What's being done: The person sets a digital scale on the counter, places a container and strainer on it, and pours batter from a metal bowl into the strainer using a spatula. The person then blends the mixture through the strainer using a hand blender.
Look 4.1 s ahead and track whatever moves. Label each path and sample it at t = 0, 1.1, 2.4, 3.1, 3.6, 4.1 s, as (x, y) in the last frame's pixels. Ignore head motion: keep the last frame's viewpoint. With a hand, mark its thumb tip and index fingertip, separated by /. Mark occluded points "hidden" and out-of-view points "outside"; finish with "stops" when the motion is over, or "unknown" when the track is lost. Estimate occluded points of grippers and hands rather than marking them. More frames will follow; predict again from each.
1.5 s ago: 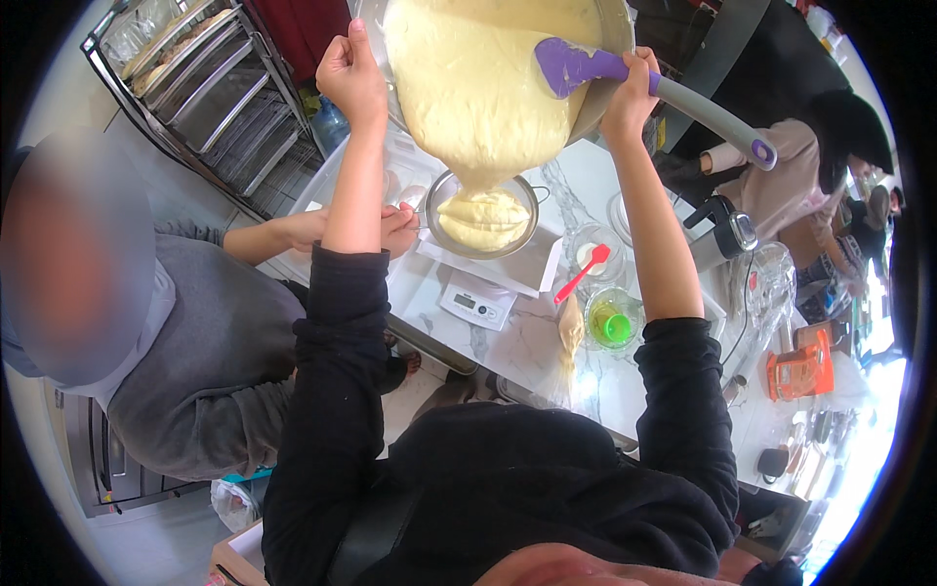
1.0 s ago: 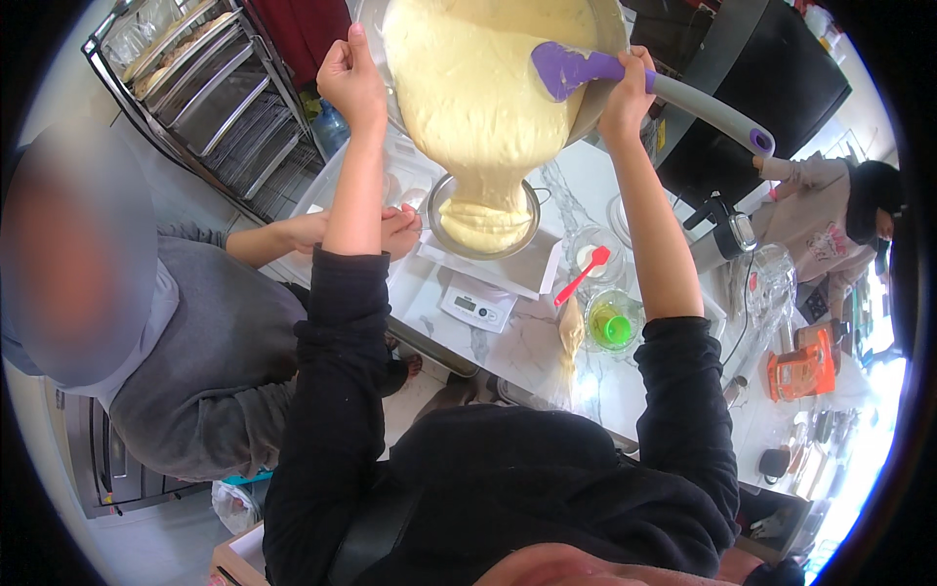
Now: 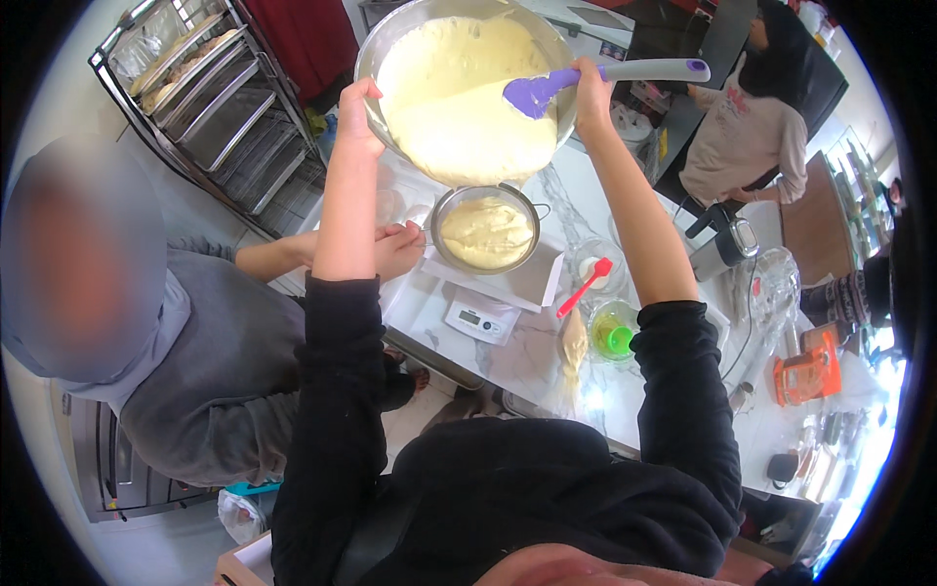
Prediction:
large metal batter bowl: (466, 91) (438, 103) (405, 124) (416, 120) (440, 118) (416, 114)
purple spatula with gray handle: (600, 73) (547, 32) (634, 226) (586, 240) (565, 276) (628, 183)
left hand: (379, 89)/(392, 75) (368, 158)/(390, 146) (344, 183)/(363, 173) (386, 181)/(393, 163) (400, 181)/(404, 169) (358, 170)/(372, 153)
right hand: (580, 60)/(574, 66) (498, 43)/(506, 47) (623, 194)/(612, 201) (556, 220)/(563, 220) (545, 279)/(554, 274) (593, 166)/(591, 172)

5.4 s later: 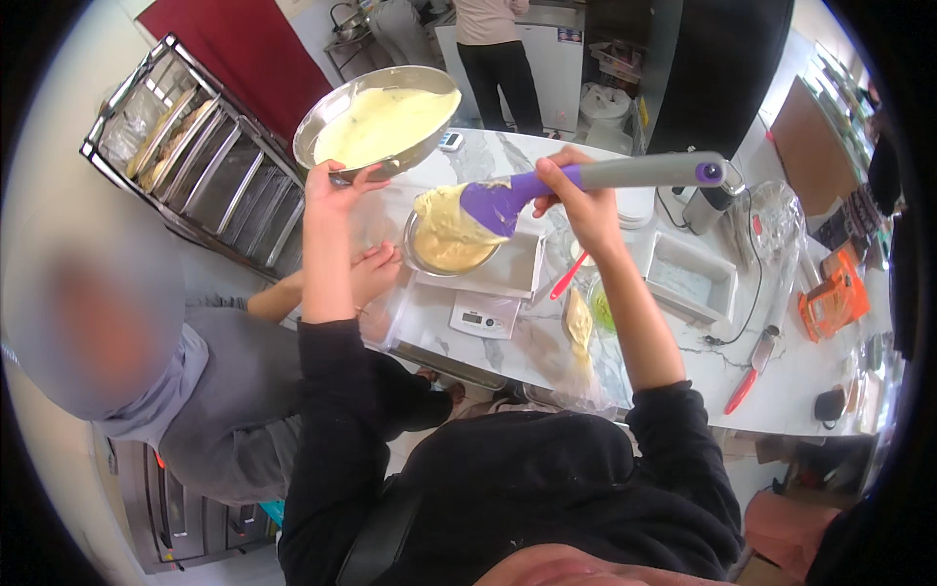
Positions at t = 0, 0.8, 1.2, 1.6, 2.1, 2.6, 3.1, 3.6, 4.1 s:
large metal batter bowl: (376, 123) (474, 135) (489, 141) (481, 142) (485, 153) stops
purple spatula with gray handle: (574, 177) (592, 241) (587, 237) (587, 235) (592, 218) (599, 232) (593, 232) (587, 231) (566, 217)
metal strainer with wire handle: (449, 237) (449, 237) (449, 237) (449, 237) (449, 237) (450, 234) (455, 238) (458, 235) (471, 237)
left hand: (341, 164)/(356, 154) (432, 164)/(441, 166) (442, 181)/(456, 176) (431, 166)/(444, 175) (385, 247)/(385, 257) (397, 253)/(394, 254) (409, 267)/(408, 274) (414, 256)/(405, 274) (424, 251)/(411, 268)
right hand: (536, 169)/(539, 178) (594, 222)/(585, 228) (585, 220)/(578, 227) (597, 217)/(587, 223) (588, 194)/(577, 204) (592, 206)/(580, 217) (587, 206)/(576, 216) (573, 204)/(563, 213) (541, 189)/(534, 211)

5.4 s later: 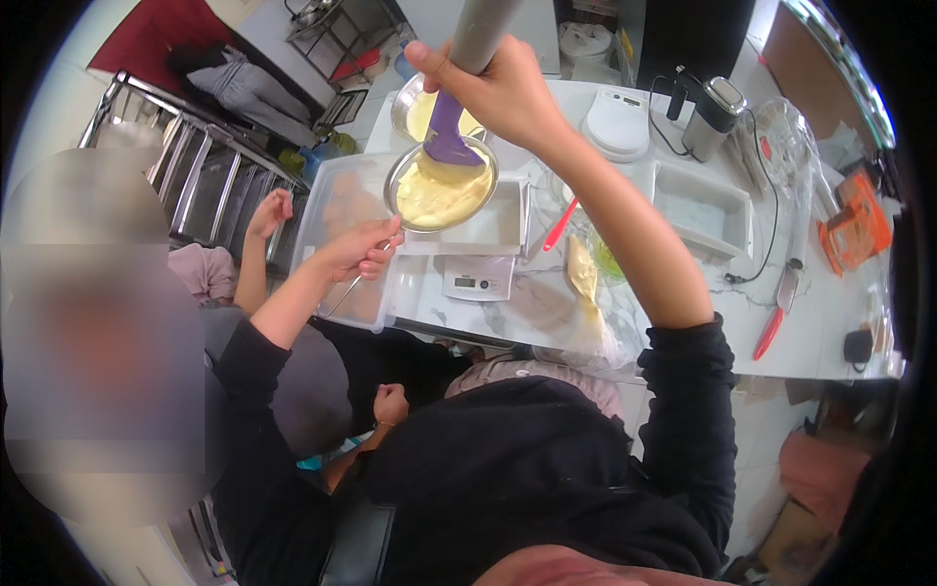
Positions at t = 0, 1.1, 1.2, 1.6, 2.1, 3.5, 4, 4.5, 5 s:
purple spatula with gray handle: (466, 66) (440, 123) (445, 112) (398, 101) (372, 144) (400, 107) (380, 67) (366, 136) (371, 102)
metal strainer with wire handle: (441, 182) (444, 209) (444, 208) (441, 210) (439, 204) hidden (439, 199) stops
left hand: (398, 215)/(390, 245) (430, 251)/(438, 271) (428, 251)/(437, 271) (422, 247)/(431, 263) (415, 246)/(423, 263) unknown
right hand: (414, 57)/(442, 83) (377, 129)/(415, 153) (378, 115)/(416, 142) (344, 124)/(375, 143) (337, 157)/(374, 171) (359, 111)/(394, 140) (331, 92)/(366, 128) (329, 141)/(361, 160) (334, 126)/(364, 148)

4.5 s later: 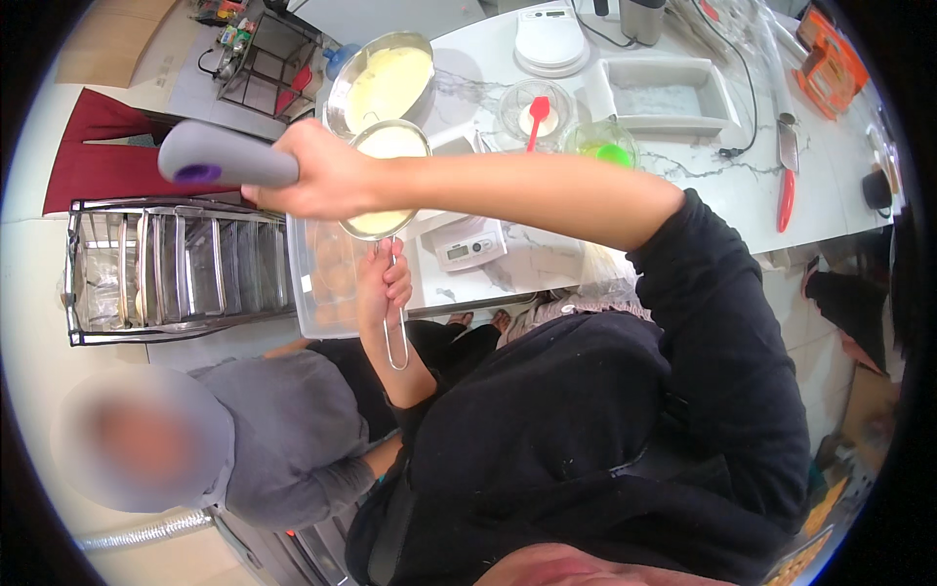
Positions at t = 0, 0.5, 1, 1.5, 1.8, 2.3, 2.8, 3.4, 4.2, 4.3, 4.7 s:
purple spatula with gray handle: (271, 166) (258, 134) (272, 170) (305, 118) (308, 138) (249, 160) (295, 177) (271, 190) (243, 98) (242, 92) (295, 94)
metal strainer with wire handle: (384, 180) (378, 185) (389, 180) (391, 191) (391, 189) (381, 188) (388, 192) (391, 187) (391, 196) stops
left hand: (383, 238)/(396, 250) (379, 244)/(392, 256) (386, 240)/(400, 250) (398, 241)/(413, 252) (400, 239)/(414, 250) (392, 241)/(406, 251) (394, 247)/(406, 258) (392, 248)/(406, 259) (393, 257)/(407, 270) (394, 259)/(407, 272) (384, 256)/(399, 269)
right hand: (239, 188)/(279, 189) (234, 174)/(274, 177) (250, 199)/(289, 199) (257, 146)/(300, 160) (268, 173)/(311, 174) (237, 197)/(279, 198) (266, 212)/(290, 209) (240, 220)/(276, 216) (176, 104)/(214, 114) (178, 95)/(215, 105) (248, 125)/(289, 140)

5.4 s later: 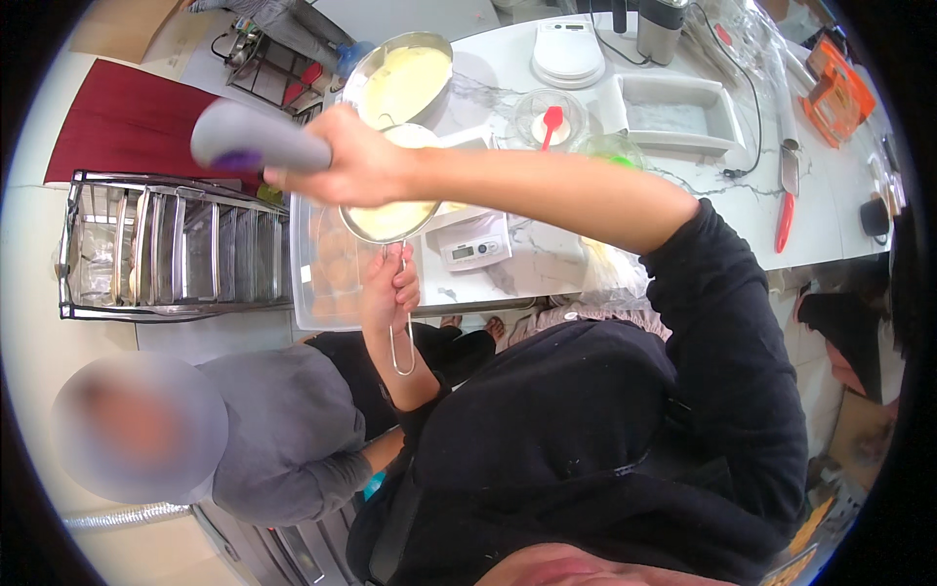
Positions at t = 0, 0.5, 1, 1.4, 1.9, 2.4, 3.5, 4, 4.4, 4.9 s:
purple spatula with gray handle: (300, 149) (293, 133) (290, 146) (316, 87) (324, 88) (358, 76) (353, 114) (322, 159) (338, 134) (294, 123)
metal strainer with wire handle: (392, 185) (393, 184) (398, 181) (395, 192) (399, 192) (403, 191) (394, 192) (392, 186) (401, 182) (413, 176)
right hand: (262, 177)/(301, 182) (258, 175)/(291, 178) (263, 178)/(301, 188) (270, 110)/(306, 128) (262, 94)/(302, 114) (311, 88)/(344, 108) (289, 155)/(332, 168) (279, 182)/(317, 182) (292, 155)/(322, 166) (270, 145)/(302, 165)

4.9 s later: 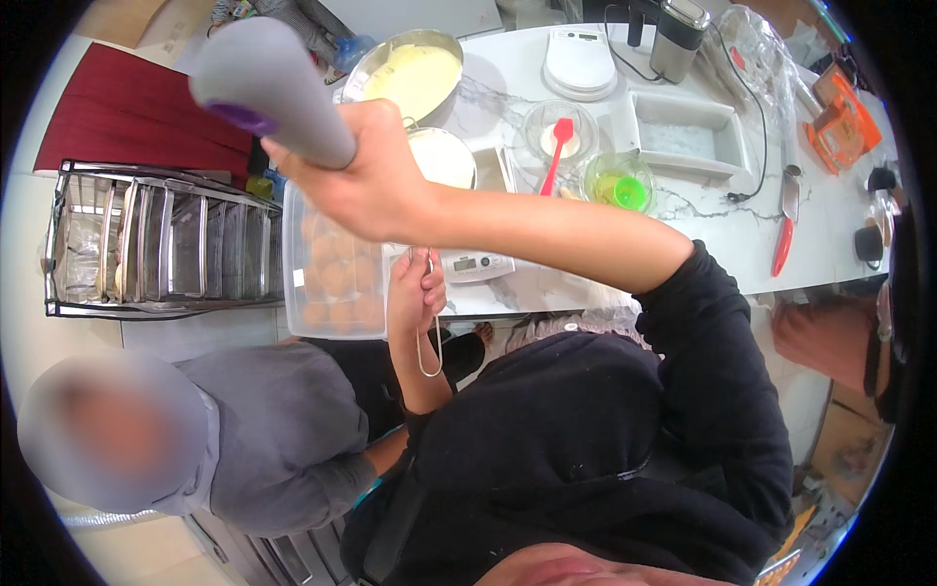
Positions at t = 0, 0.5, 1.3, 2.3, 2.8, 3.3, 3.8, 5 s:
purple spatula with gray handle: (310, 126) (318, 149) (350, 96) (335, 121) (300, 135) (311, 160) (337, 117) (312, 162)
metal strainer with wire handle: (423, 185) (412, 188) (409, 192) (417, 197) (407, 179) (414, 178) (399, 197) (411, 185)
right hand: (281, 151)/(317, 175) (290, 156)/(314, 168) (317, 104)/(339, 125) (287, 197)/(324, 195) (279, 191)/(314, 199) (273, 168)/(303, 179) (288, 168)/(332, 183) (287, 207)/(312, 213)

